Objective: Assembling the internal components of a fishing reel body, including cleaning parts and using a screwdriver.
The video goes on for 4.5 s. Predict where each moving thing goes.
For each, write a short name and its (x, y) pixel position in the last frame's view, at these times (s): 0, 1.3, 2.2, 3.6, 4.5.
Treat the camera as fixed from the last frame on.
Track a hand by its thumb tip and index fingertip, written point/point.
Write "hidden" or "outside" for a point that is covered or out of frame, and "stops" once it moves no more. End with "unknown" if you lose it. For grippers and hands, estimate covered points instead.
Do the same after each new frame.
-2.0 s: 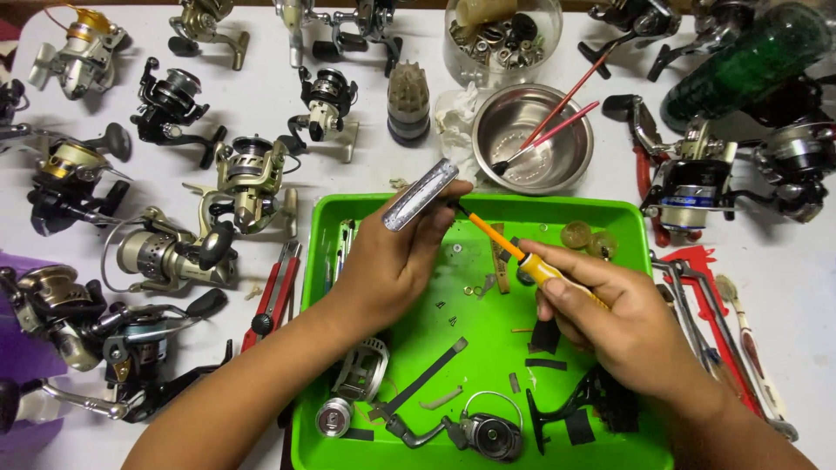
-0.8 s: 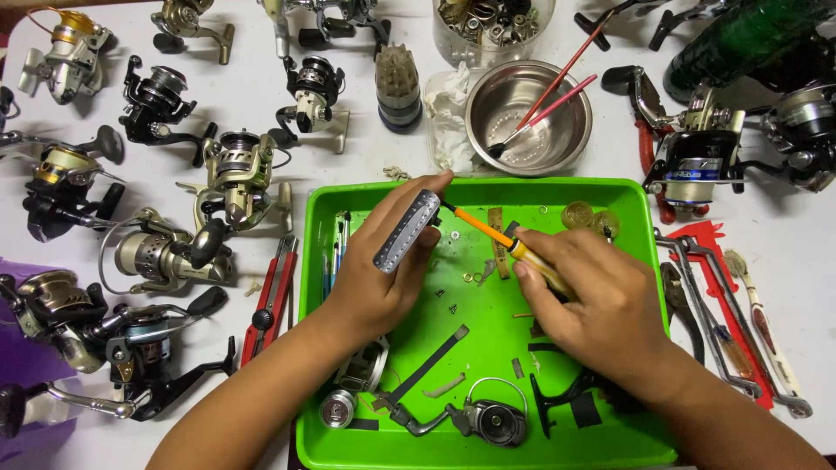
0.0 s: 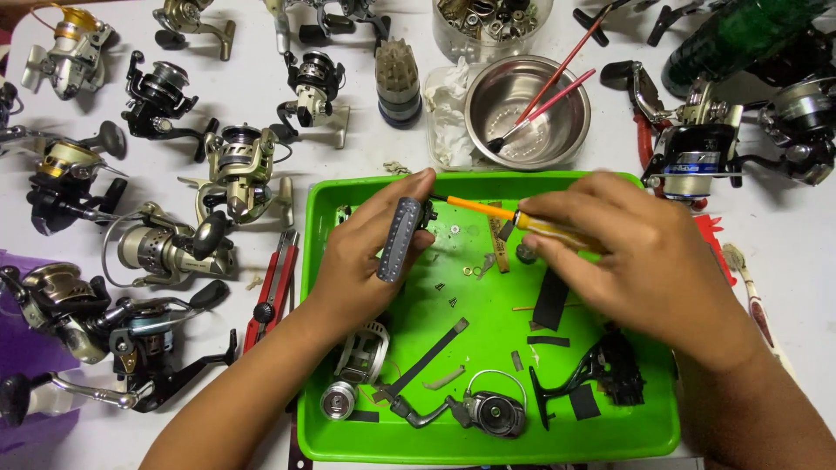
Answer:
yellow and orange screwdriver: (522, 221) (527, 222) (533, 228) stops
black reel body with grey foot: (413, 225) (412, 246) (419, 239) stops
left hand: (430, 236)/(429, 181) (430, 242)/(442, 195) (434, 252)/(427, 175) stops

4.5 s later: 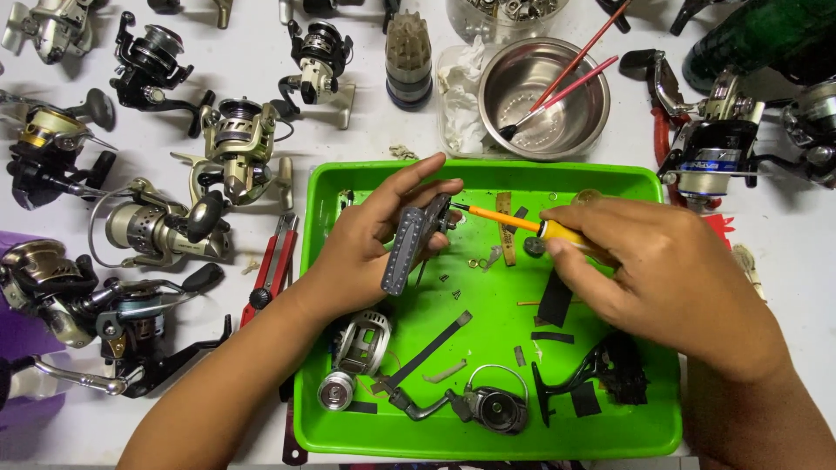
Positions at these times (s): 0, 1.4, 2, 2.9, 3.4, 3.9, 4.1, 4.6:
yellow and orange screwdriver: (547, 230) (545, 226) (535, 222) (530, 258) (500, 260) (533, 288) (538, 313) (547, 337)
black reel body with grey foot: (425, 228) (427, 229) (429, 229) (402, 181) (443, 232) (446, 181) (454, 177) (475, 188)
thin metal reel shaft: (422, 270) (421, 271) (409, 258) (394, 241) (405, 234) (416, 228) hidden hidden
left hand: (445, 247)/(441, 160) (446, 244)/(440, 159) (449, 250)/(441, 159) (405, 191)/(402, 130) (446, 237)/(462, 186) (440, 176)/(460, 140) (446, 188)/(468, 140) (464, 209)/(478, 123)
right hand: (553, 245)/(551, 217) (561, 245)/(546, 206) (561, 239)/(543, 211) (541, 275)/(530, 245) (536, 282)/(507, 253) (548, 306)/(542, 285) (547, 331)/(541, 308) (520, 287)/(530, 212)

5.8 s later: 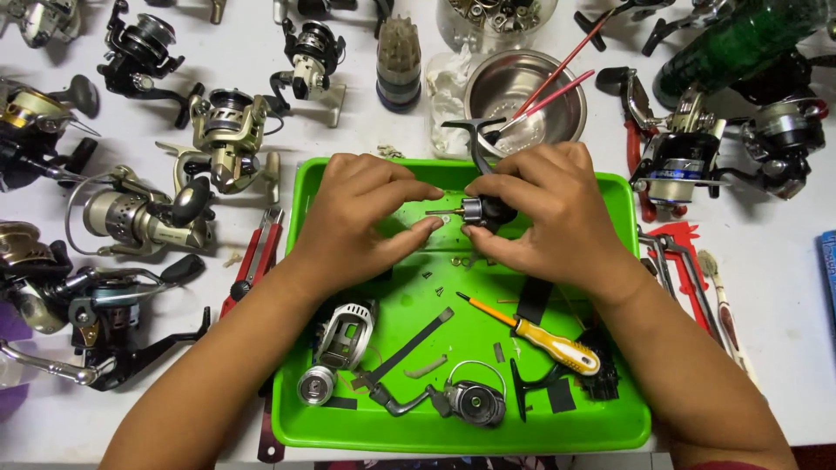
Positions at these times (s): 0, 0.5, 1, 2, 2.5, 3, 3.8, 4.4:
black reel body with grey foot: (489, 202) (486, 205) (492, 207) (519, 182) (495, 233) (438, 201) (350, 183) (363, 207)
thin metal reel shaft: (441, 211) (443, 212) (445, 214) (396, 144) (364, 100) (321, 107) (307, 48) hidden
left hand: (440, 221)/(438, 194) (438, 216)/(430, 209) (435, 220)/(428, 212) (401, 193)/(399, 188) (321, 127)/(323, 121) (275, 143)/(279, 137) (280, 77)/(284, 71) (377, 15)/(375, 50)
right hand: (466, 227)/(474, 192) (463, 227)/(473, 193) (464, 229)/(475, 195) (493, 206)/(499, 167) (476, 262)/(475, 218) (426, 227)/(432, 191) (348, 225)/(361, 202) (379, 215)/(399, 185)

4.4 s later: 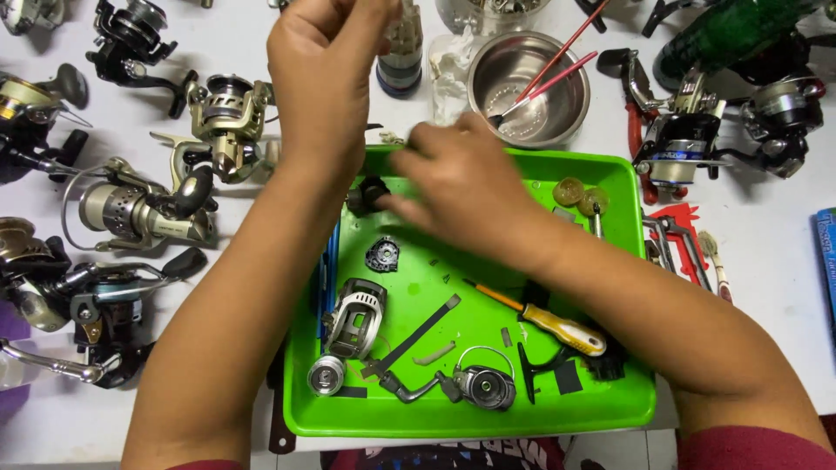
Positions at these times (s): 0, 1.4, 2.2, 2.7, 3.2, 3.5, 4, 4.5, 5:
small piece of white tissue: hidden (436, 58) (423, 75) (455, 66) (464, 61) stops
left hand: outside/(386, 30) (410, 78)/(408, 74) (406, 75)/(402, 70) (396, 70)/(394, 67) (399, 72)/(398, 69) (396, 67)/(395, 71) (395, 69)/(393, 74) (391, 69)/(389, 76) (395, 68)/(394, 63)
right hand: (386, 203)/(406, 171) (441, 52)/(439, 51) (419, 83)/(420, 75) (453, 71)/(457, 58) (465, 57)/(469, 56) (462, 67)/(468, 63) (460, 72)/(469, 64) (457, 51)/(465, 53) (462, 62)/(461, 61)

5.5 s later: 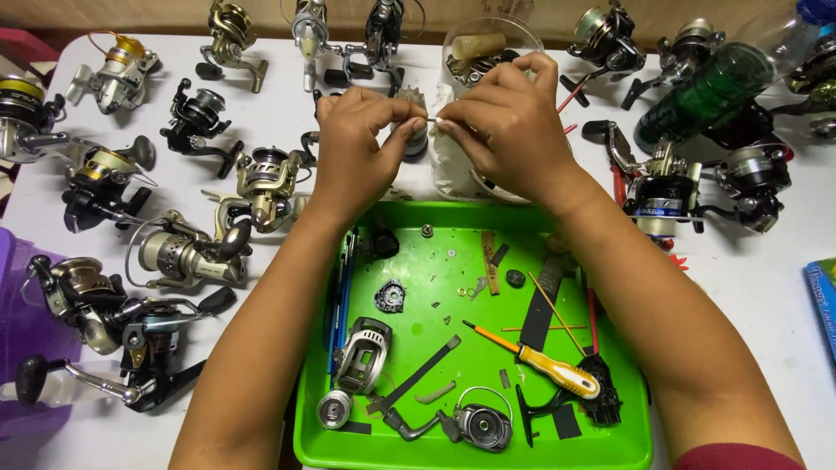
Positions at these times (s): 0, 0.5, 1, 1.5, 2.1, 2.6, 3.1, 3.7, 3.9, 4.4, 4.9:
thin metal reel shaft: (431, 119) (424, 135) (422, 143) (424, 143) (424, 143) (417, 141) (420, 146) stops
small piece of white tissue: (440, 120) (430, 137) (428, 148) (431, 149) (430, 150) (423, 142) (425, 150) (426, 143) (429, 138) (427, 143) (427, 148)
left hand: (422, 123)/(423, 119) (419, 136)/(419, 141) (414, 139)/(407, 142) stops
right hand: (435, 121)/(444, 118) (426, 132)/(434, 132) (426, 146)/(430, 143) (431, 145)/(433, 147) (433, 144)/(433, 145) (419, 148)/(427, 143) (434, 147)/(428, 150) (428, 140)/(436, 152) (438, 130)/(435, 148) (426, 154)/(428, 143) (426, 158)/(429, 151)

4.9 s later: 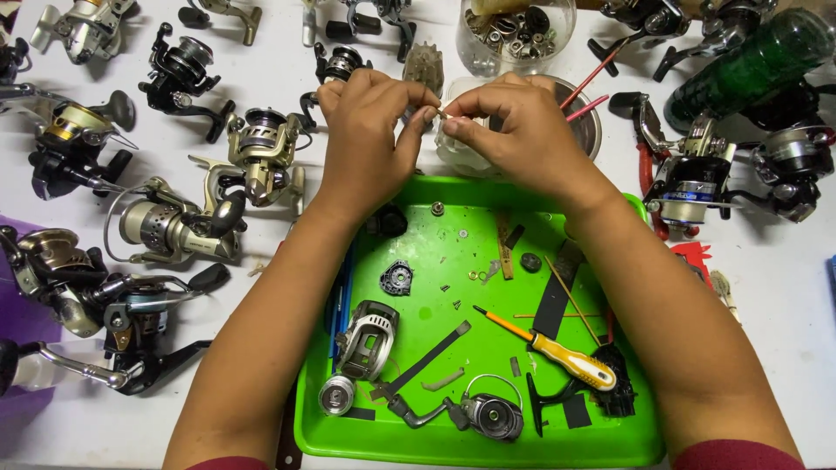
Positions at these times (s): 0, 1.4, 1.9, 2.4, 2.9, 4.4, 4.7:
thin metal reel shaft: (439, 114) (436, 101) (432, 94) (429, 78) (426, 94) (436, 105) (429, 107)
small piece of white tissue: (444, 116) (449, 111) (461, 104) (480, 82) (458, 106) (447, 106) (444, 111)
left hand: (429, 110)/(429, 109) (418, 98)/(423, 95) (402, 88)/(405, 86) (382, 79)/(386, 76) (394, 83)/(398, 88) (426, 104)/(428, 106) (413, 97)/(405, 120)
right hand: (443, 128)/(446, 120) (451, 122)/(451, 110) (456, 114)/(462, 103) (484, 88)/(487, 88) (459, 114)/(457, 103) (448, 110)/(449, 104) (444, 107)/(445, 105)

